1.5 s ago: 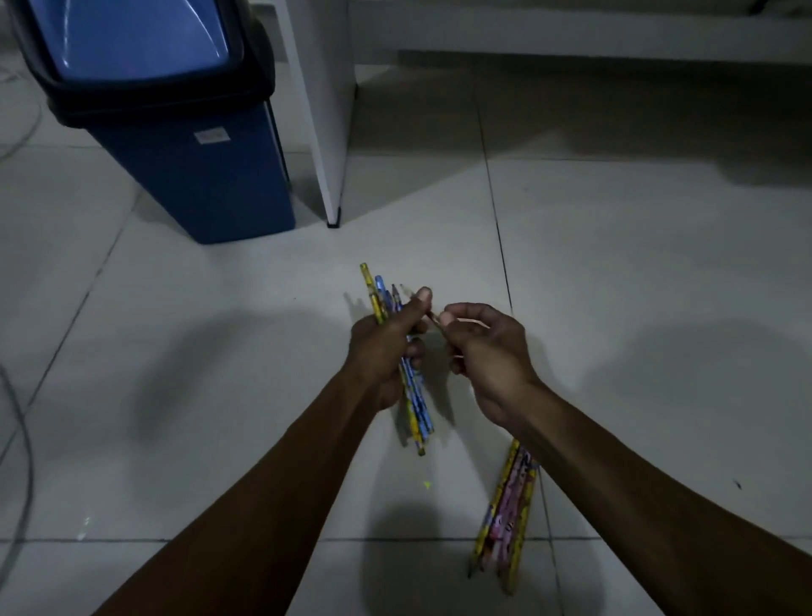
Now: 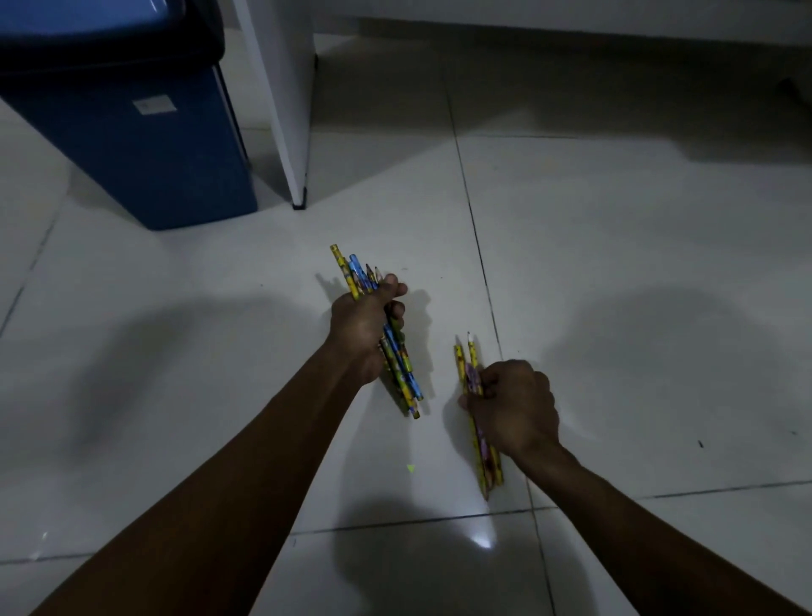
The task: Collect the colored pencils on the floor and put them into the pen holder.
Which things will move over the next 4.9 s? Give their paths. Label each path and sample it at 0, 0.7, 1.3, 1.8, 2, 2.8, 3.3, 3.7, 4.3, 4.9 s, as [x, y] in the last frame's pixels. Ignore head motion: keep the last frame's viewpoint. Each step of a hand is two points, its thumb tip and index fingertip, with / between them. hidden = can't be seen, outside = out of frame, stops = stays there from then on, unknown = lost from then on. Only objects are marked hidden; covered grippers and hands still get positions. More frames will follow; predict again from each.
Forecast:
bunch of colored pencils: [379, 331] [386, 357] [393, 342] [397, 352] [395, 350] [370, 346] [365, 333] [366, 331] [354, 326] [358, 236]
yellow patterned pencil: [486, 409] [488, 367] [431, 353] [417, 369] [408, 370] [383, 359] hidden hidden hidden hidden
pink patterned pencil: [483, 419] [483, 419] [499, 408] [504, 351] [464, 346] [392, 354] [386, 339] [391, 336] [380, 331] [387, 243]
pair of yellow and pink pencils: [475, 422] [475, 422] [475, 422] [475, 422] [475, 422] [467, 409] [460, 408] [463, 400] [471, 306] [448, 229]
left hand: [394, 276]/[404, 284] [429, 306]/[413, 322] [420, 288]/[423, 311] [427, 313]/[425, 320] [433, 289]/[433, 315] [395, 283]/[398, 315] [383, 269]/[385, 296] [379, 267]/[384, 294] [364, 262]/[369, 288] [388, 163]/[396, 193]
right hand: [458, 394]/[469, 392] [458, 359]/[482, 357] [488, 388]/[520, 395] [502, 341]/[493, 347] [468, 336]/[447, 341] [450, 418]/[483, 408] [467, 419]/[468, 398] [461, 399]/[440, 395] [458, 313]/[454, 319] [434, 203]/[414, 215]

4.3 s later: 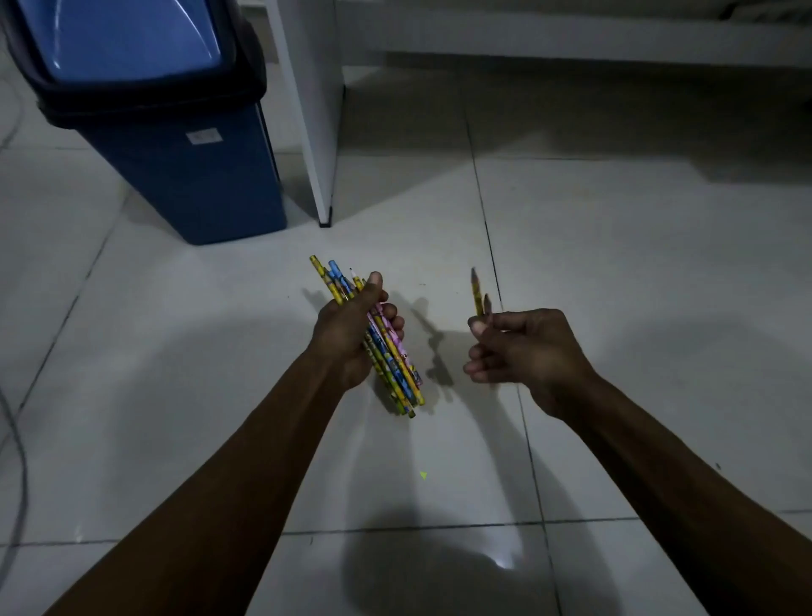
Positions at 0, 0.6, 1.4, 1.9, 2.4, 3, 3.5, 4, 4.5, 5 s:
bunch of colored pencils: [373, 337] [379, 253] [220, 74] outside hidden hidden hidden hidden hidden hidden
pink patterned pencil: [397, 342] [404, 260] hidden hidden hidden hidden hidden hidden hidden hidden
pair of yellow and pink pencils: [482, 320] [460, 252] [254, 30] hidden hidden hidden hidden hidden hidden hidden
left hand: [383, 277]/[387, 302] [408, 188]/[414, 215] outside outside unknown
right hand: [471, 326]/[466, 332] [448, 224]/[431, 235] [241, 38]/outside outside unknown

